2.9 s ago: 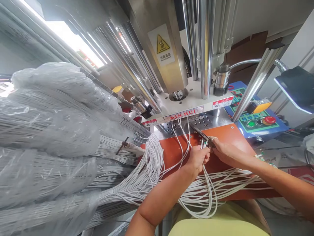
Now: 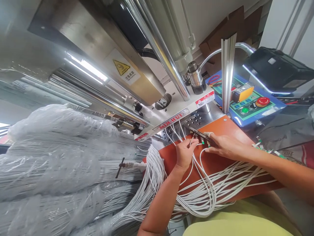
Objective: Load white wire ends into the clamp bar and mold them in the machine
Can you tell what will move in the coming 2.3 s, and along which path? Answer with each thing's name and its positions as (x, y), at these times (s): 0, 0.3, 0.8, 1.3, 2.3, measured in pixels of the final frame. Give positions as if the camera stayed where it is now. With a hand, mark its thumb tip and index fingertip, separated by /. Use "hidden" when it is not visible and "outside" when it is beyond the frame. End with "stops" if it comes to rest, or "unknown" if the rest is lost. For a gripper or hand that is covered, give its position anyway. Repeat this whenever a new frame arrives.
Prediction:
left hand: (197, 142)/(198, 140) (197, 141)/(200, 140) (197, 140)/(199, 139) (190, 130)/(191, 132) (191, 137)/(194, 138)

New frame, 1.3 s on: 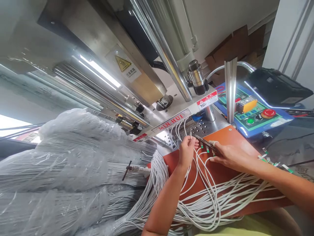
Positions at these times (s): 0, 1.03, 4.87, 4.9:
metal clamp bar: (208, 145) (208, 144) (219, 150) (219, 150)
small bunch of white wires: (208, 184) (206, 182) (202, 167) (202, 167)
small bunch of white wires: (181, 132) (181, 132) (172, 146) (172, 148)
left hand: (195, 138)/(196, 139) (196, 145)/(199, 145) (191, 130)/(193, 139) (192, 133)/(194, 142)

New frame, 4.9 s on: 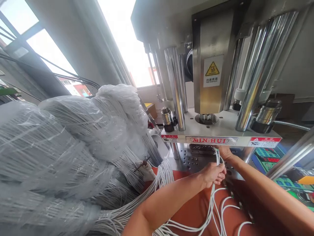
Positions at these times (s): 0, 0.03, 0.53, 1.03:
metal clamp bar: hidden hidden (262, 183) (244, 181)
small bunch of white wires: (227, 213) (227, 213) (227, 213) outside
small bunch of white wires: (217, 170) (220, 173) (150, 154) hidden
left hand: (224, 163)/(222, 173) (226, 167)/(224, 178) (151, 145)/(143, 148) (231, 197)/(232, 181)

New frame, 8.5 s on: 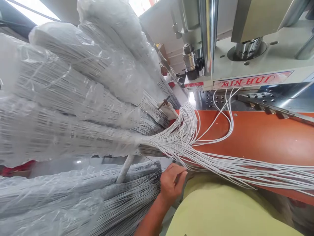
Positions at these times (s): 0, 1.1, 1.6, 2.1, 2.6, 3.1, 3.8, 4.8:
small bunch of white wires: hidden (213, 144) (216, 139) (236, 151) (246, 162) (255, 166) (258, 157) (265, 157)
left hand: (186, 169)/(189, 168) (199, 138)/(197, 142) (203, 142)/(204, 140) (219, 162)/(213, 165) (222, 165)/(211, 168) (268, 217)/(287, 184) (312, 160)/(294, 160) outside/(295, 149)

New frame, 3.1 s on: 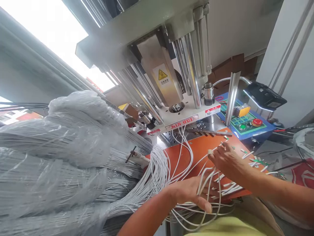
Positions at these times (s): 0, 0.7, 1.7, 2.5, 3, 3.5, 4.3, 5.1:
metal clamp bar: (210, 132) (210, 132) (210, 132) (210, 132) (210, 132) (208, 137) (206, 143) (205, 143)
small bunch of white wires: (207, 182) (209, 173) (209, 171) (206, 170) (202, 167) (197, 170) (202, 172) (202, 175)
left hand: (210, 221)/(225, 186) (225, 161)/(224, 164) (223, 151)/(219, 157) (217, 149)/(217, 153) (212, 148)/(207, 150) (205, 146)/(205, 147) (210, 152)/(210, 151) (208, 152)/(207, 152)
right hand: (220, 157)/(214, 157) (238, 150)/(230, 135) (224, 156)/(217, 140) (238, 152)/(237, 143) (220, 149)/(210, 136) unknown

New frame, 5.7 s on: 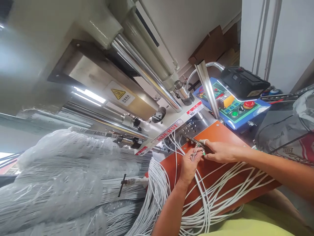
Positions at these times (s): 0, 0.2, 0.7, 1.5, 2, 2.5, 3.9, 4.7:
left hand: (201, 153)/(202, 150) (194, 147)/(198, 145) (191, 148)/(193, 147) (196, 150)/(199, 151) (184, 141)/(188, 143) (184, 144)/(185, 139) (185, 154)/(185, 150) (187, 147)/(189, 147)
right hand: (206, 156)/(202, 149) (203, 155)/(202, 148) (203, 155)/(203, 148) (203, 154)/(202, 147) (203, 154)/(203, 148) (203, 154)/(200, 144) stops

